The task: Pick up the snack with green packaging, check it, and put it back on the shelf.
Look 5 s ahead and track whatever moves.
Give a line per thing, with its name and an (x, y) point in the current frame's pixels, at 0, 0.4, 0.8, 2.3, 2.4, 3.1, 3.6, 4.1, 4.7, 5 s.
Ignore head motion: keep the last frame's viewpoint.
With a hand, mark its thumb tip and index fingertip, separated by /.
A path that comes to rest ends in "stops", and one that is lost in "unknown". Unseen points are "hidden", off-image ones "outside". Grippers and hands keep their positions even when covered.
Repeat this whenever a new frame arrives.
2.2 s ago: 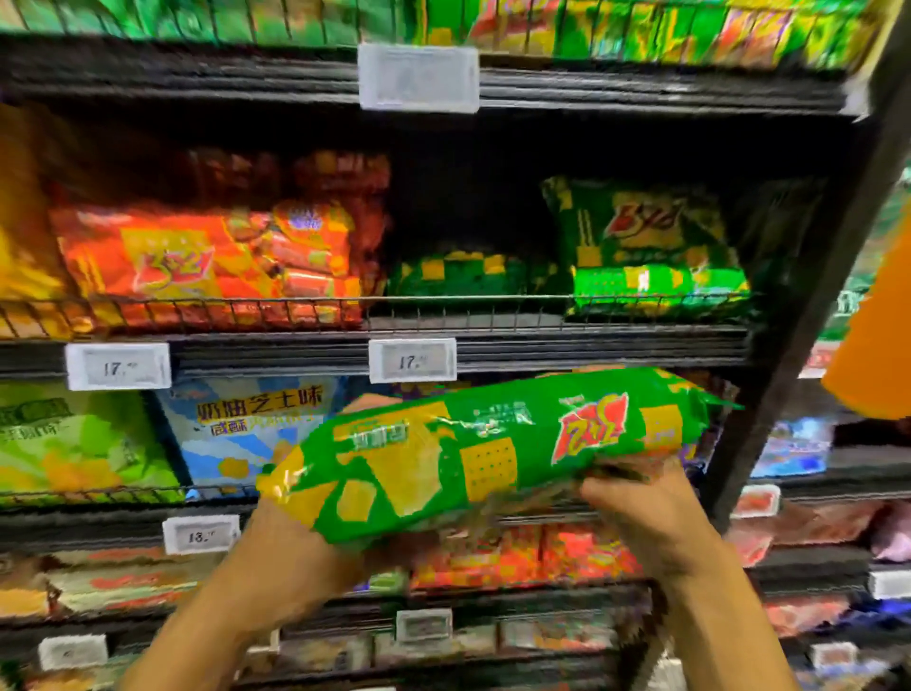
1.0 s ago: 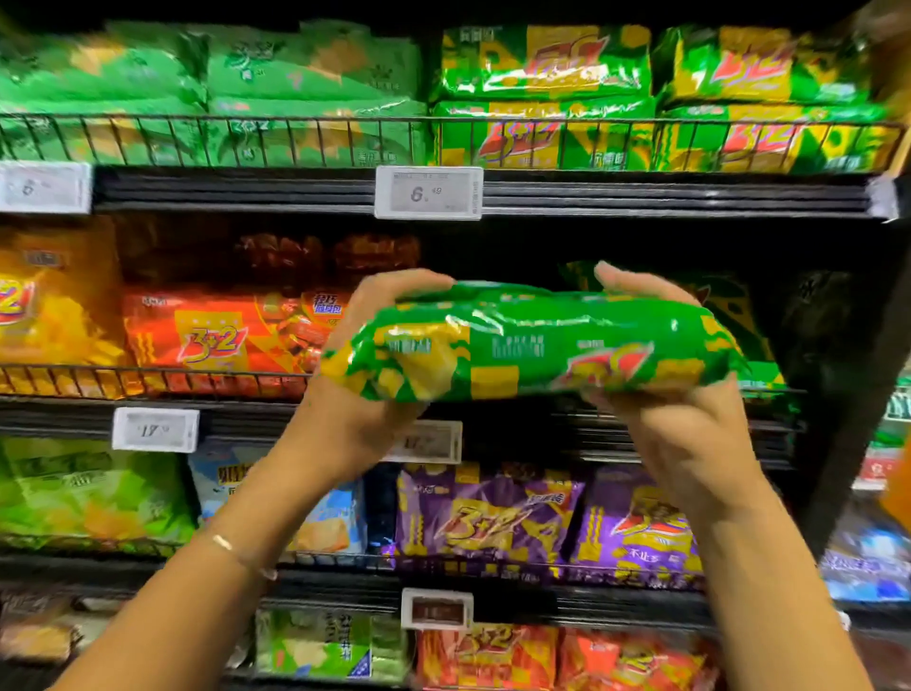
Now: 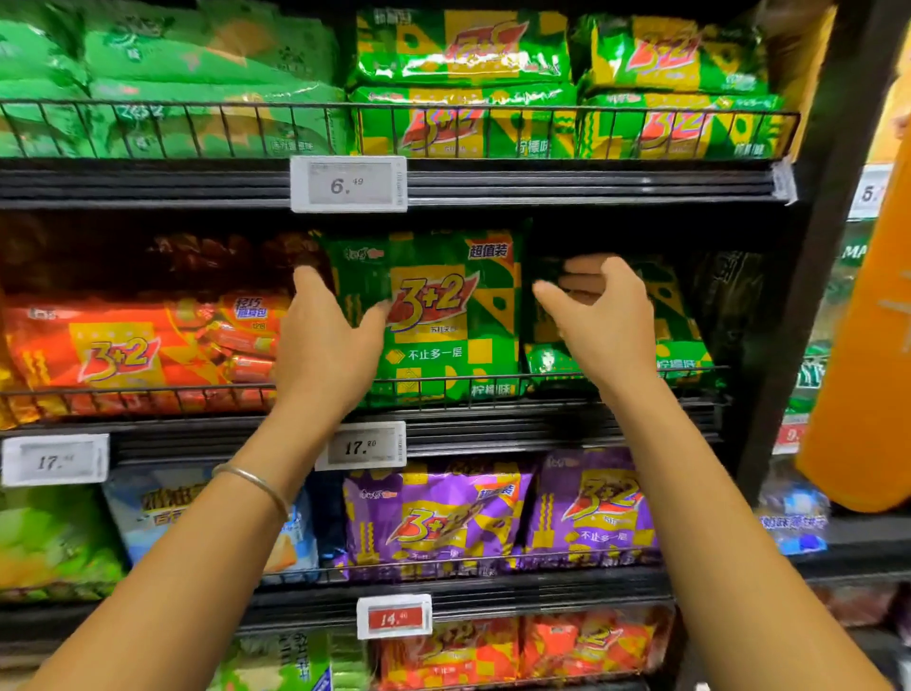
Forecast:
green 3+2 cracker pack: (430, 316) (429, 317) (429, 317) (419, 334) stops
green 3+2 cracker pack: (658, 325) (615, 319) (623, 317) (675, 269) (686, 279) outside hidden hidden hidden hidden
left hand: (383, 299)/(335, 291) (488, 359)/(462, 312) (489, 361)/(468, 327) (578, 334)/(534, 283) (530, 311)/(504, 273) outside/(358, 644) outside unknown
right hand: (537, 281)/(567, 280) (632, 323)/(679, 315) (639, 317)/(668, 322) (706, 240)/(696, 258) (709, 260)/(690, 268) (529, 674)/(486, 610) outside unknown

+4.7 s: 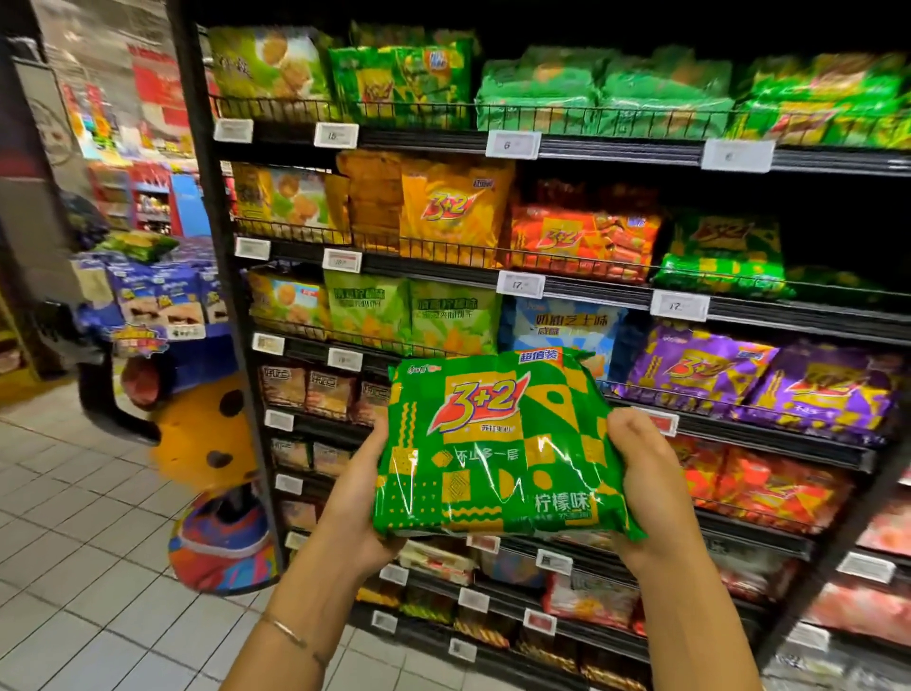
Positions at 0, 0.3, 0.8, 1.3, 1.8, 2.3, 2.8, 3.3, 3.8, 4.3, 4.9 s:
green 3+2 cracker pack: (501, 445) (502, 447) (513, 466) (556, 479) (559, 505) (550, 490) (550, 516) (571, 505) (570, 562) (582, 529) (583, 544)
left hand: (392, 413)/(441, 424) (399, 440)/(448, 444) (408, 423)/(439, 422) (505, 508)/(474, 426) unknown
right hand: (604, 415)/(604, 438) (583, 410)/(589, 427) (593, 446)/(574, 448) (592, 540)/(613, 469) (594, 456)/(588, 413) (605, 469)/(567, 471) (627, 499)/(610, 507) (612, 458)/(580, 447) (600, 494)/(596, 501) (676, 486)/(630, 482) (683, 579)/(660, 507)

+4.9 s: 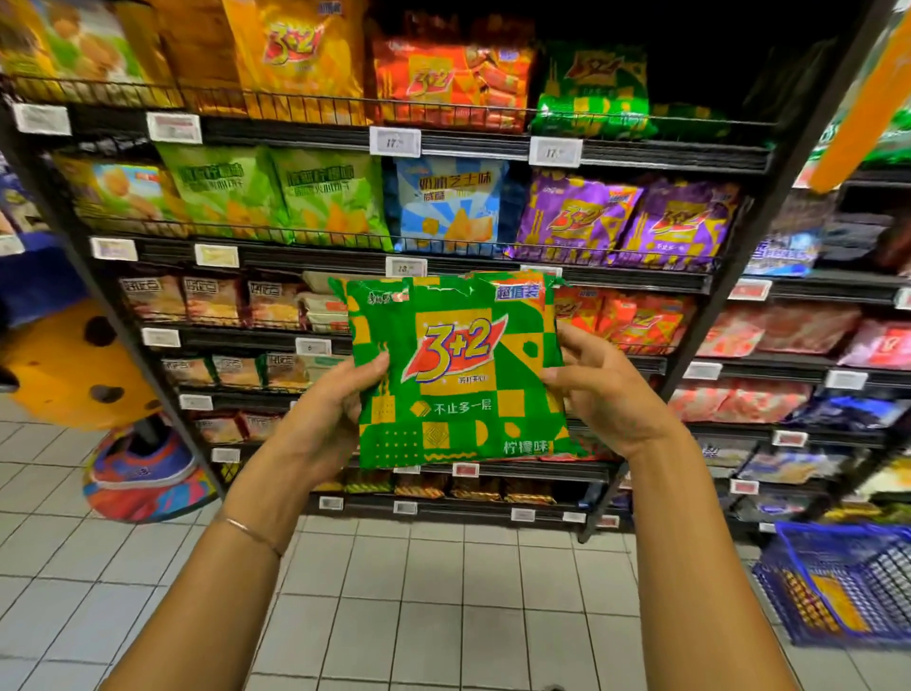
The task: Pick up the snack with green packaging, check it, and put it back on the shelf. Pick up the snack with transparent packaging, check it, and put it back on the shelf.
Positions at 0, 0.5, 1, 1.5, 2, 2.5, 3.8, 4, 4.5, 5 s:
green 3+2 cracker pack: (458, 370) (537, 347) (658, 242) (717, 103) (736, 52) (718, 80) (713, 83) (724, 78) (809, 79) (809, 79)
left hand: (397, 365)/(414, 355) (475, 386)/(473, 332) (650, 217)/(643, 209) (668, 64)/(654, 98) (677, 29)/(669, 38) (673, 63)/(644, 59) (691, 84)/(643, 57) (687, 88)/(636, 82) (816, 213)/(824, 232) outside/(884, 60)
right hand: (540, 380)/(527, 331) (579, 377)/(586, 330) (677, 303)/(665, 274) (760, 108)/(745, 114) (792, 37)/(796, 31) (751, 86)/(745, 88) (744, 104)/(752, 94) (758, 107)/(771, 74) (801, 253)/(788, 244) outside

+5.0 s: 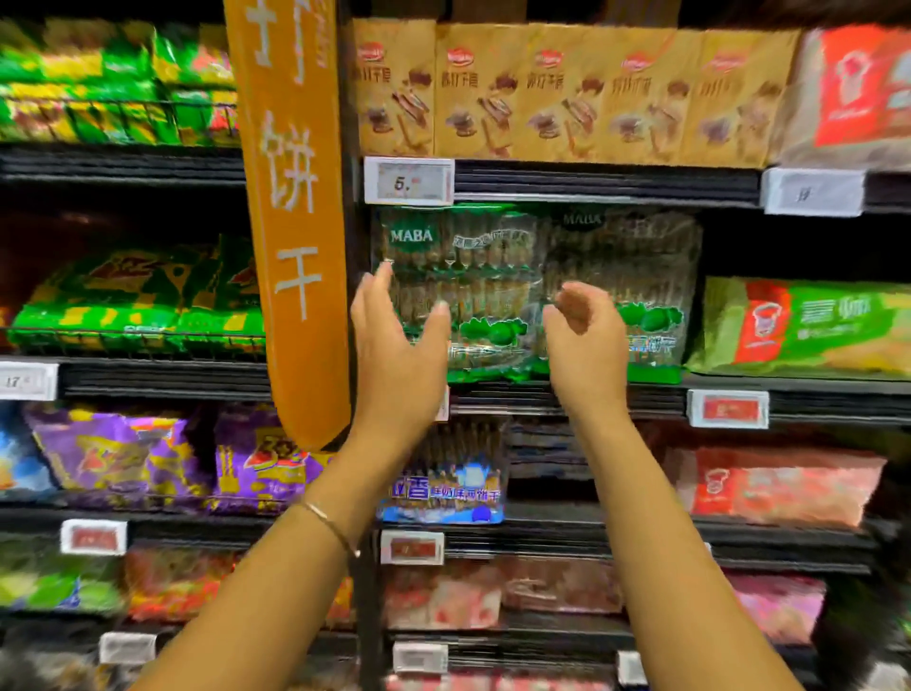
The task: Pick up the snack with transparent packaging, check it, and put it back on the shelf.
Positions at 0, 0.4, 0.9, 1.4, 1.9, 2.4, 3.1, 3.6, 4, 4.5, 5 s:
transparent MABA cracker pack with green trim: (458, 292) (459, 293) (456, 296) (460, 294) (458, 293) (457, 294) (492, 295) (496, 298) (488, 296) (496, 307) (496, 437)
left hand: (437, 306)/(386, 266) (440, 297)/(374, 263) (446, 303)/(380, 257) (470, 291)/(376, 231) (418, 332)/(370, 290) (402, 341)/(368, 293) (459, 305)/(411, 284) (441, 302)/(429, 315) (438, 294)/(425, 314) (446, 296)/(451, 317) (437, 394)/(434, 397)
right hand: (550, 306)/(560, 286) (526, 275)/(537, 280) (529, 270)/(538, 282) (533, 228)/(536, 236) (516, 280)/(533, 288) (510, 288)/(534, 290) (553, 285)/(560, 289) (545, 296)/(566, 328) (541, 290)/(567, 315) (563, 297)/(578, 325) (557, 418)/(561, 376)

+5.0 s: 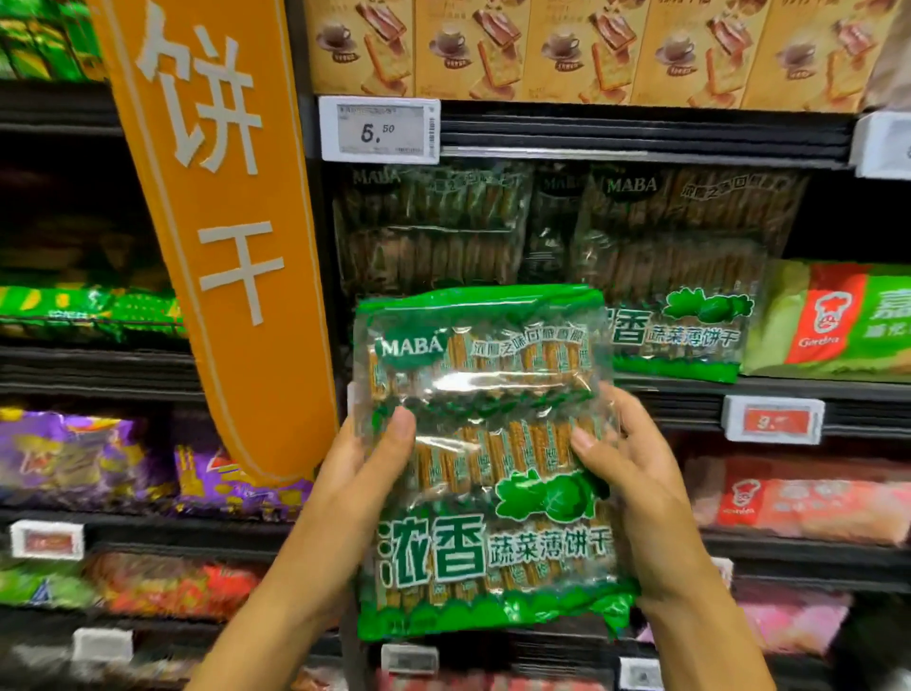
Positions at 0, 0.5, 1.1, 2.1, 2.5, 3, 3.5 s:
transparent MABA cracker pack with green trim: (488, 459) (483, 682) outside outside outside outside outside
left hand: (407, 421)/(413, 408) (387, 595)/(385, 548) (369, 683)/(380, 622) outside outside outside outside
right hand: (565, 446)/(570, 385) (565, 637)/(554, 570) outside/(538, 672) outside outside/(601, 658) outside outside/(578, 685)

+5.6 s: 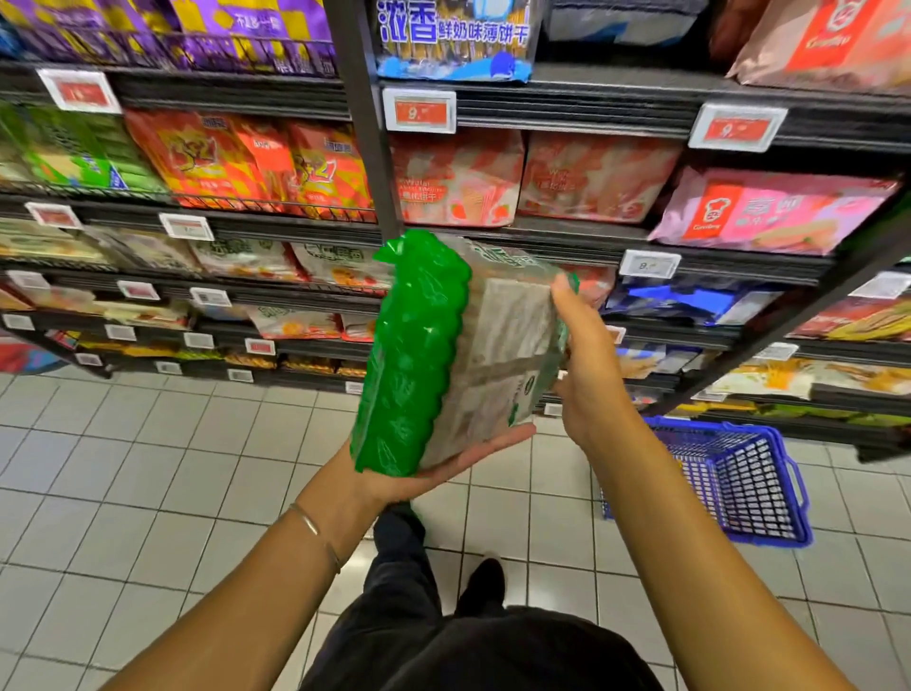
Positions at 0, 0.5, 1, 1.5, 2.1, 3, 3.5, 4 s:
transparent MABA cracker pack with green trim: (463, 353) (437, 347) (459, 358) (463, 311) (477, 317) (493, 313) (497, 307) (475, 319)
right hand: (555, 275)/(531, 290) (550, 314)/(528, 302) (581, 272)/(513, 269) (545, 288)/(552, 255) (569, 287)/(554, 265) (502, 330)/(463, 326) (495, 329)/(460, 330) (532, 339)/(534, 272)

